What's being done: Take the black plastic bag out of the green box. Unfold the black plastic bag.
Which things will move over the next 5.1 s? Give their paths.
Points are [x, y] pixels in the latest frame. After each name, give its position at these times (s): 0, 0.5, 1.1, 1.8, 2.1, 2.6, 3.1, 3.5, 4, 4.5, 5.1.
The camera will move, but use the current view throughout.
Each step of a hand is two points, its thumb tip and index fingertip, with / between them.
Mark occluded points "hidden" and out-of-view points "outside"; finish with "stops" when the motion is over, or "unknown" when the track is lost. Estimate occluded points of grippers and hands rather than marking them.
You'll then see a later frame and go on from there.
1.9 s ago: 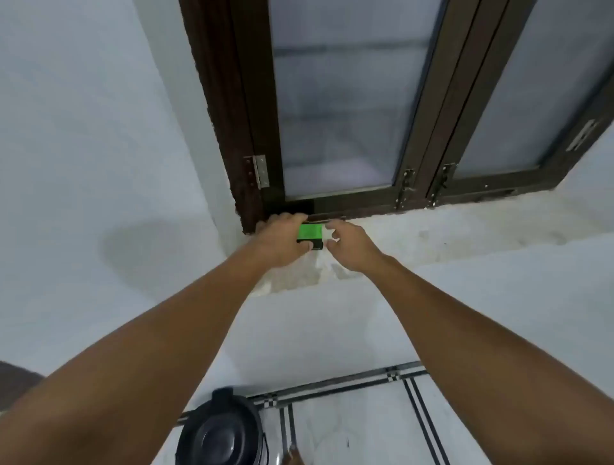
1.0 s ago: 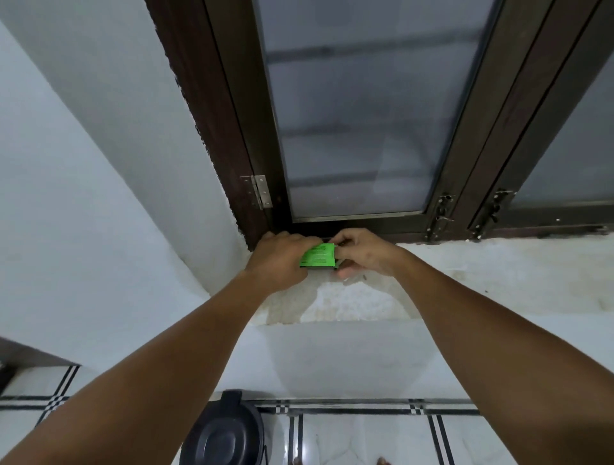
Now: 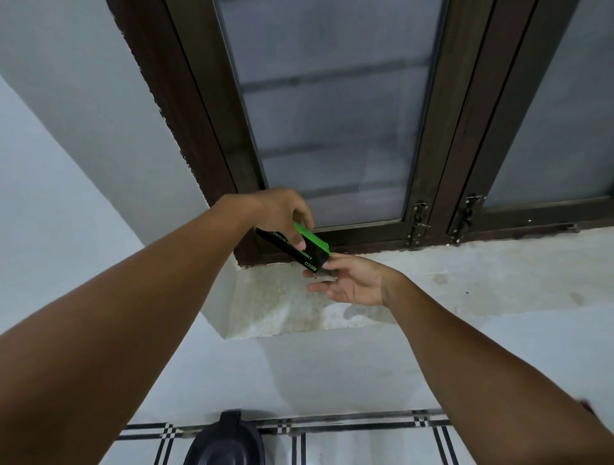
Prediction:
green and black cardboard box: [299, 247] [297, 257] [291, 271] [293, 272] [284, 285] stops
roll of black plastic bags: hidden hidden [334, 267] [328, 239] [300, 227] [285, 251] [284, 250] [282, 250] [284, 249] [276, 248] [273, 248]
black plastic bag: hidden hidden hidden hidden hidden [308, 244] [313, 257] [310, 246] [315, 249] stops
left hand: [304, 245]/[311, 226] [301, 254]/[305, 232] [298, 267]/[298, 247] [302, 281]/[295, 250] [280, 217]/[290, 229] [278, 237]/[298, 239] [297, 252]/[301, 241] [283, 242]/[296, 242] [279, 249]/[295, 245] [285, 246]/[294, 241] [271, 240]/[285, 242]
right hand: [322, 265]/[310, 262] [330, 262]/[323, 258] [335, 271]/[333, 270] [351, 224]/[351, 226] [319, 240]/[326, 234] [309, 233]/[303, 233] [296, 231]/[301, 242] [312, 245]/[310, 239] [305, 222]/[306, 236] [311, 226]/[313, 230] [327, 235]/[324, 233]

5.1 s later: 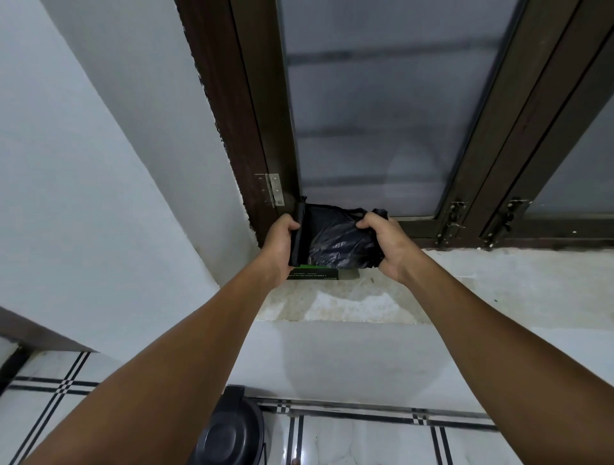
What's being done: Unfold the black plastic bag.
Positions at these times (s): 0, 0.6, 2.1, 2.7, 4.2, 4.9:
left hand: [297, 225]/[310, 229] [307, 227]/[318, 229] [301, 230]/[315, 230] [302, 233]/[314, 235] [312, 229]/[323, 232] [311, 235]/[321, 233]
right hand: [356, 226]/[352, 223] [363, 216]/[355, 219] [341, 227]/[349, 232] [362, 231]/[357, 220] [344, 219]/[347, 229] [362, 231]/[354, 218]

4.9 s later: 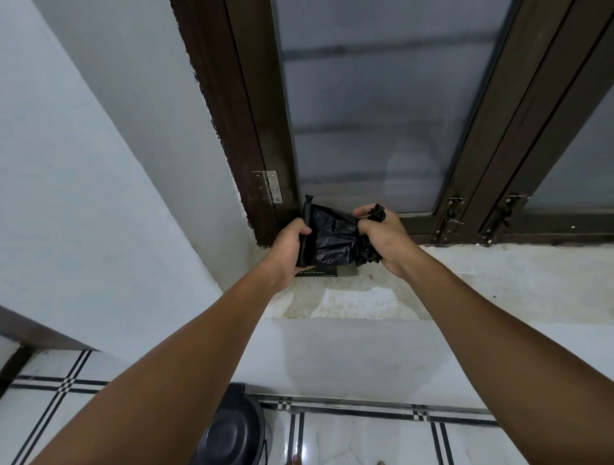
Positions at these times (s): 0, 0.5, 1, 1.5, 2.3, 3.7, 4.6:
green and black cardboard box: [315, 272] [315, 272] [315, 272] [315, 272] [315, 272] [315, 272] [311, 259]
roll of black plastic bags: [305, 233] [310, 233] [308, 235] [311, 236] [305, 223] [327, 245] [353, 239]
black plastic bag: [342, 237] [342, 245] [342, 242] [339, 240] [351, 265] [372, 261] [378, 284]
left hand: [309, 232]/[319, 230] [326, 240]/[333, 230] [328, 218]/[331, 218] [329, 220]/[328, 221] [305, 211]/[309, 214] [331, 229]/[322, 228] [303, 274]/[305, 239]
right hand: [360, 228]/[352, 215] [340, 220]/[338, 224] [340, 219]/[337, 223] [340, 218]/[342, 219] [321, 244]/[330, 255] [364, 225]/[369, 220] [375, 225]/[372, 227]

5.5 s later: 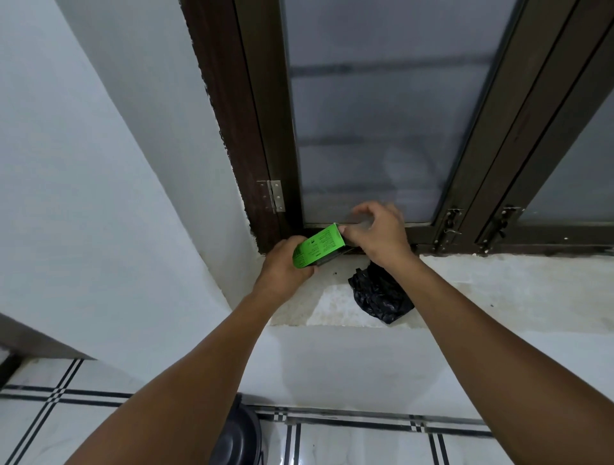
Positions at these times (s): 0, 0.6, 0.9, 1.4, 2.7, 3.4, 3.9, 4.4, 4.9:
green and black cardboard box: [318, 246] [319, 242] [318, 245] [320, 261] [314, 268] stops
black plastic bag: [380, 292] [380, 292] [380, 292] [380, 292] [353, 361] outside outside outside outside
left hand: [315, 268]/[307, 243] [314, 262]/[309, 237] [312, 263]/[304, 232] [303, 275]/[302, 239] [352, 339]/[352, 309] [143, 446]/[145, 431] outside outside outside/[16, 463]
right hand: [340, 226]/[351, 214] [345, 221]/[340, 216] [341, 223]/[343, 234] [347, 243]/[343, 238] [397, 305]/[384, 287] outside outside outside outside

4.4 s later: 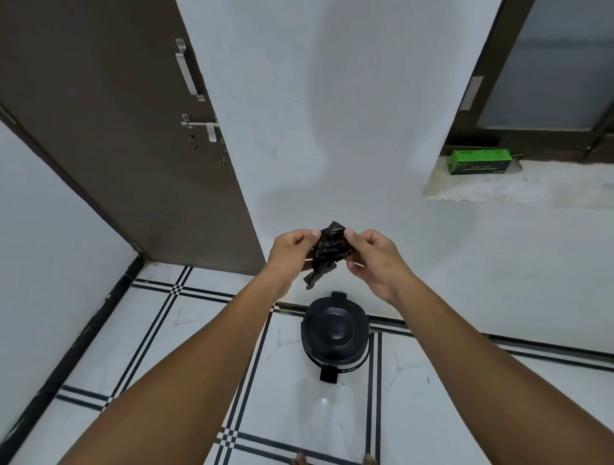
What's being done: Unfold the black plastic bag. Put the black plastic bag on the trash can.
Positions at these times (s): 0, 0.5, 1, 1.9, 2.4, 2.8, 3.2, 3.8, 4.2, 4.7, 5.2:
black plastic bag: [329, 250] [326, 265] [348, 270] [356, 267] [344, 293] [345, 279] [331, 284] [346, 284] [348, 283] [344, 304] [312, 317]
left hand: [315, 232]/[324, 241] [303, 221]/[321, 240] [315, 249]/[308, 244] [316, 262]/[322, 260] [308, 262]/[308, 255] [295, 260]/[315, 257] [303, 274]/[286, 247] [285, 287]/[285, 259] [285, 290]/[289, 259] [323, 282]/[305, 275] [304, 311]/[279, 283]
right hand: [345, 231]/[357, 243] [351, 261]/[362, 259] [375, 247]/[388, 256] [394, 254]/[389, 248] [372, 271]/[375, 252] [390, 271]/[383, 272] [387, 272]/[380, 263] [388, 262]/[387, 262] [422, 288]/[416, 282] [362, 279]/[371, 289] [337, 305]/[337, 298]

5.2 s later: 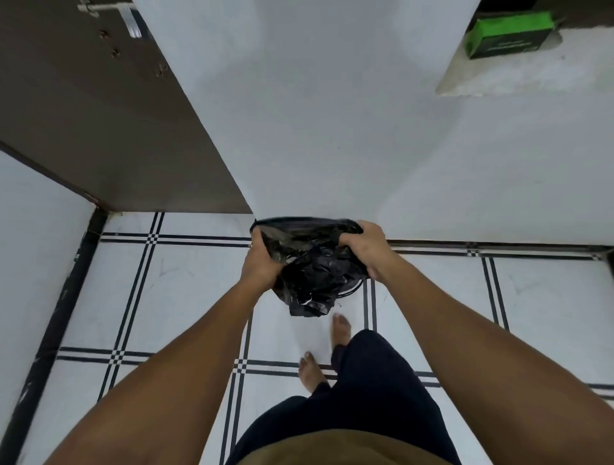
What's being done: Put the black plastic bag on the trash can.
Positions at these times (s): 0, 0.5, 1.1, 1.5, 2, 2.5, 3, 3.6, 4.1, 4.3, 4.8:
black plastic bag: [313, 263] [323, 267] [329, 296] [339, 283] [333, 280] [328, 284] [326, 293] [326, 281] [329, 272] [329, 271] [329, 266]
left hand: [301, 256]/[267, 226] [314, 261]/[295, 231] [313, 296]/[318, 295] [325, 281]/[325, 277] [323, 284]/[314, 262] [298, 293]/[293, 277] [290, 299]/[291, 285] [291, 274]/[287, 269] [291, 258]/[292, 258] [291, 257]/[294, 257] [304, 247]/[306, 243]
right hand: [340, 244]/[339, 236] [342, 241]/[341, 235] [345, 265]/[347, 266] [361, 267]/[363, 269] [348, 276]/[357, 273] [372, 290]/[375, 284] [371, 295]/[369, 294] [366, 278]/[368, 273] [368, 258]/[369, 257] [363, 249]/[361, 248] [346, 243]/[349, 239]

